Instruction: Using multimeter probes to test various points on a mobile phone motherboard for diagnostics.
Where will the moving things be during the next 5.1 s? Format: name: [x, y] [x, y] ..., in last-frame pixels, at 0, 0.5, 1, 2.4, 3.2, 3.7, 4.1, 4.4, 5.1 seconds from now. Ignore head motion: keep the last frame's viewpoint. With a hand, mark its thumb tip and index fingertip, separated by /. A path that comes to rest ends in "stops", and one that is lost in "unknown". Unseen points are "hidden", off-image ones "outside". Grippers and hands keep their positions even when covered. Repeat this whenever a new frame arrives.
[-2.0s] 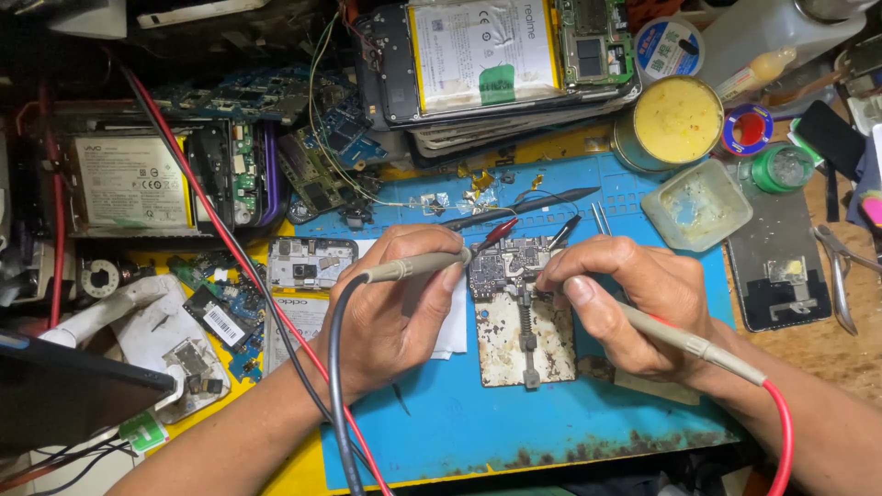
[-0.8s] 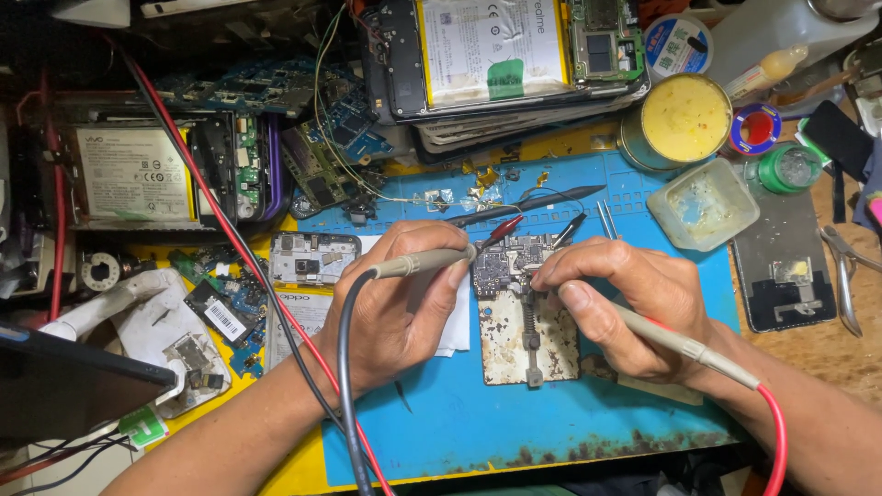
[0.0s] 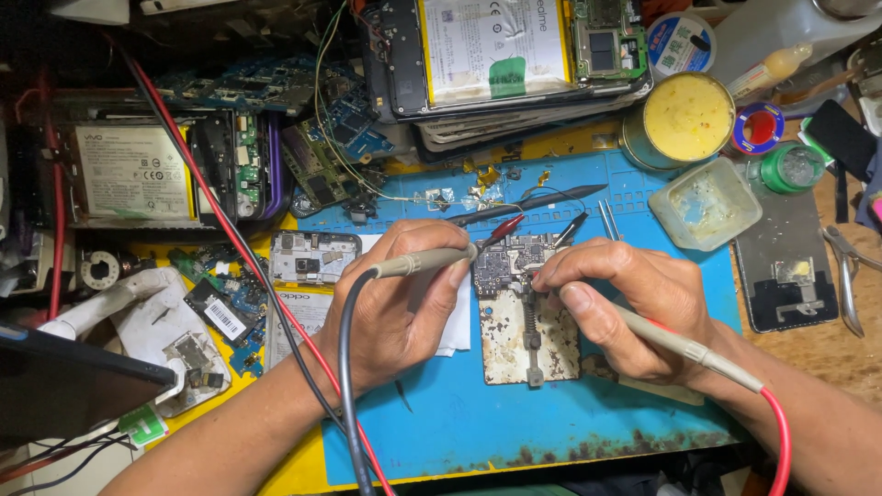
right hand: [577, 284]/[554, 282] [575, 286]/[555, 283] [575, 286]/[555, 286] [574, 283]/[552, 284] [575, 286]/[552, 283] [583, 279]/[563, 277] [589, 272]/[568, 273] [585, 272]/[564, 274] [585, 278]/[567, 266]

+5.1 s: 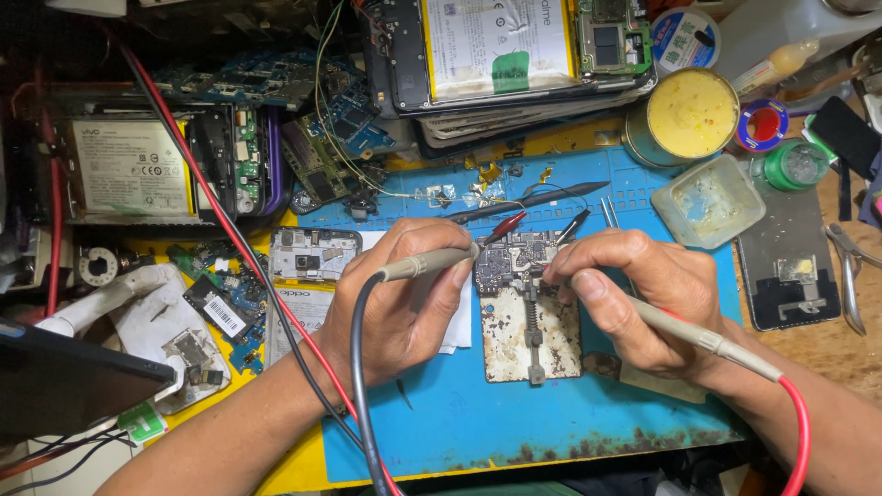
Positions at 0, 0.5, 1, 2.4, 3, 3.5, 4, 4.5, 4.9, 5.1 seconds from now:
grey multimeter probe with red lead: [671, 324] [676, 324] [677, 321] [673, 321] [668, 322] [670, 321] [662, 326] [664, 328] [661, 326] [655, 333]
right hand: [588, 276]/[570, 263] [592, 274]/[573, 260] [593, 270]/[573, 260] [592, 271]/[572, 261] [589, 272]/[569, 262] [589, 273]/[572, 261] [583, 284]/[563, 266] [584, 285]/[564, 267] [582, 287]/[561, 269] [575, 296]/[560, 277]

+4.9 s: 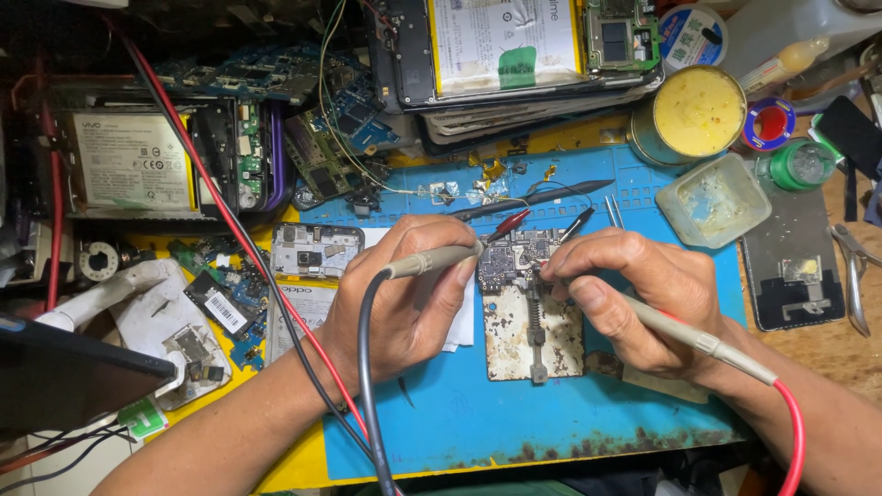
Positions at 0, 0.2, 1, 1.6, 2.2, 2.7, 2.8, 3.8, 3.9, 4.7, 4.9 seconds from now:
grey multimeter probe with red lead: [667, 325] [661, 331] [640, 348] [638, 347] [636, 342] [616, 342] [616, 342] [617, 340] [616, 340] [643, 324] [644, 325]
right hand: [588, 285]/[566, 267] [580, 294]/[565, 275] [564, 307]/[550, 296] [560, 303]/[549, 296] [558, 300]/[552, 287] [531, 316]/[535, 298] [531, 319]/[535, 298] [534, 317]/[534, 298] [533, 318]/[536, 297] [562, 282]/[564, 263] [565, 283]/[563, 264]

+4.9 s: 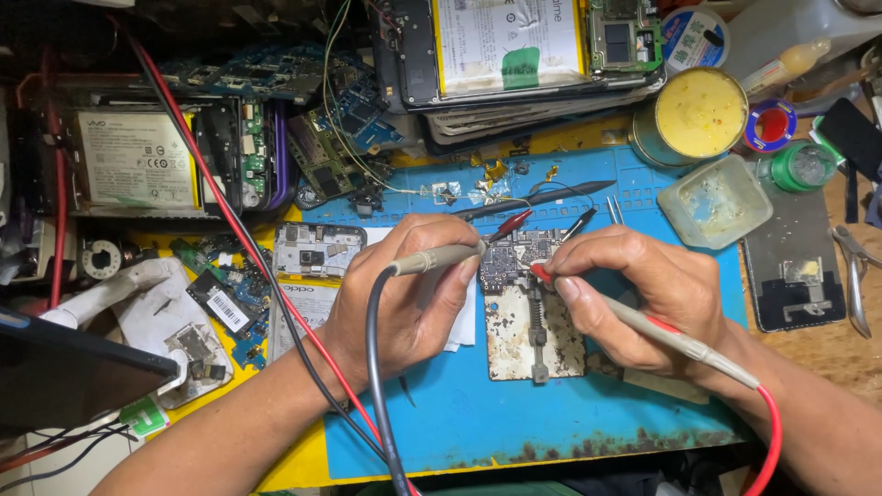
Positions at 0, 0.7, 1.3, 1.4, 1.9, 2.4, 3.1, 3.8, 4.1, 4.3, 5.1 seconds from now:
grey multimeter probe with red lead: [646, 325] [643, 326] [639, 322] [642, 322] [669, 324] [662, 322] [663, 322] [672, 319] stops
right hand: [567, 283]/[566, 264] [568, 281]/[562, 265] [563, 281]/[561, 262] [565, 278]/[563, 260] [590, 267]/[585, 254] [587, 266]/[580, 254] [589, 265]/[581, 255] [598, 257]/[589, 248] stops

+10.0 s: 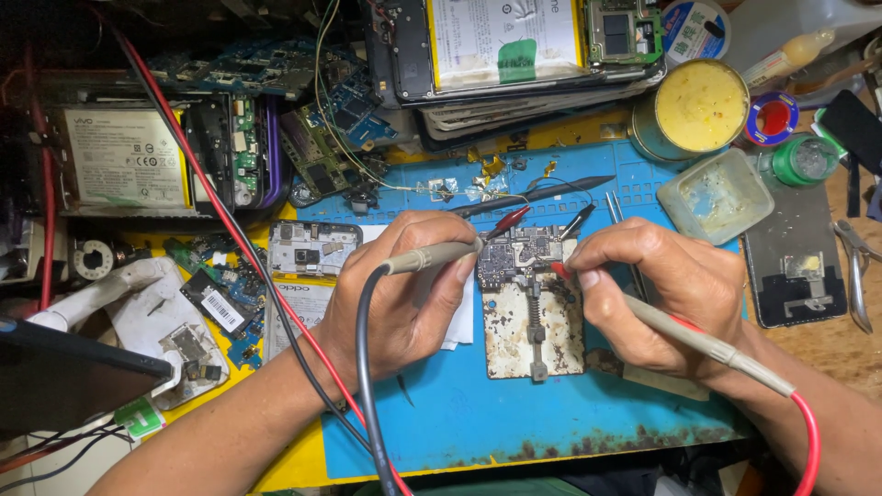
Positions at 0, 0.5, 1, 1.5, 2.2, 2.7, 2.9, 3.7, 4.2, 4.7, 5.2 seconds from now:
grey multimeter probe with black lead: [431, 255] [431, 256] [432, 255] [415, 267] [400, 268] [424, 255] stops
grey multimeter probe with red lead: [675, 329] [673, 332] [688, 332] [706, 301] [673, 336] [678, 324] stops
left hand: [464, 258]/[466, 242] [464, 260]/[466, 244] [465, 258]/[467, 242] [453, 274]/[458, 256] [440, 274]/[450, 251] [457, 261]/[465, 241] [459, 258]/[468, 237] stops
right hand: [597, 267]/[584, 261] [595, 267]/[581, 265] [605, 265]/[589, 261] [619, 238]/[617, 222] [593, 281]/[587, 268] [603, 271]/[596, 260] stops

